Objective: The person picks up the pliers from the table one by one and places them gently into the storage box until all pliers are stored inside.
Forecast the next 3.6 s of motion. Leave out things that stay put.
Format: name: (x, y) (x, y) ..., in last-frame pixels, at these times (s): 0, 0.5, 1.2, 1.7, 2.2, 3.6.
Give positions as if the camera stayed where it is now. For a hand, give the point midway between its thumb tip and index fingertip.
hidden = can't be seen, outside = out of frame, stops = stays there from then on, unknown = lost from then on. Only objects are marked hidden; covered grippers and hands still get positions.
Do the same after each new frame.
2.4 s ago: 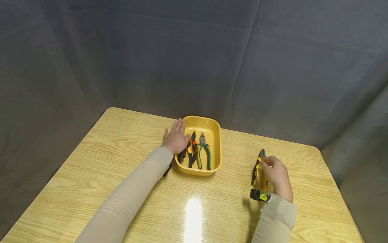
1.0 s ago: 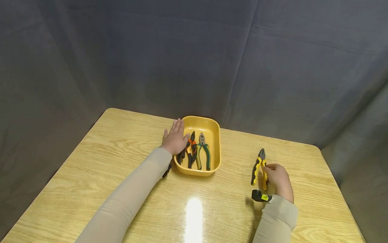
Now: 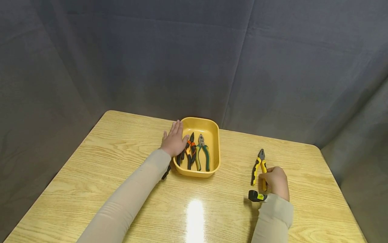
right hand: (260, 172) (261, 172) (261, 171) (259, 172) (255, 171) (254, 168)

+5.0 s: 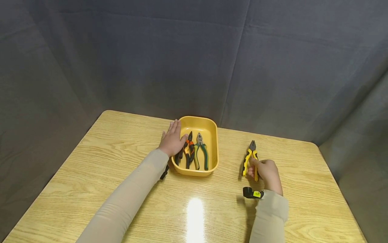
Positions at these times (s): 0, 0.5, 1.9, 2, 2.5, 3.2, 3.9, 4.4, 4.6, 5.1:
yellow and black pliers: (250, 159) (249, 155) (237, 150) (237, 149) (233, 147) (227, 146) (220, 145) (214, 144) (212, 143) (207, 139)
right hand: (248, 160) (247, 157) (237, 152) (236, 152) (232, 149) (227, 148) (220, 148) (215, 147) (212, 146) (208, 143)

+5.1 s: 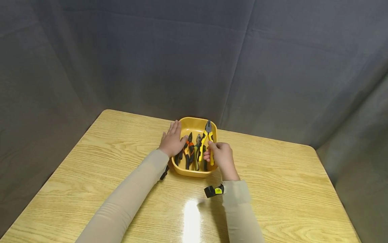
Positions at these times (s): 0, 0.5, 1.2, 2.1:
yellow and black pliers: (207, 140) (203, 139) (201, 139) (199, 142)

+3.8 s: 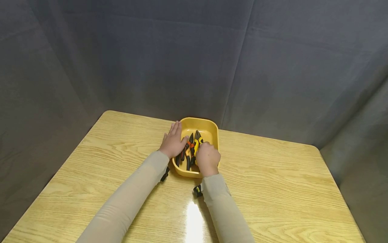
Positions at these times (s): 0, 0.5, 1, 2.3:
right hand: (203, 148) (204, 144) (203, 143) (198, 141)

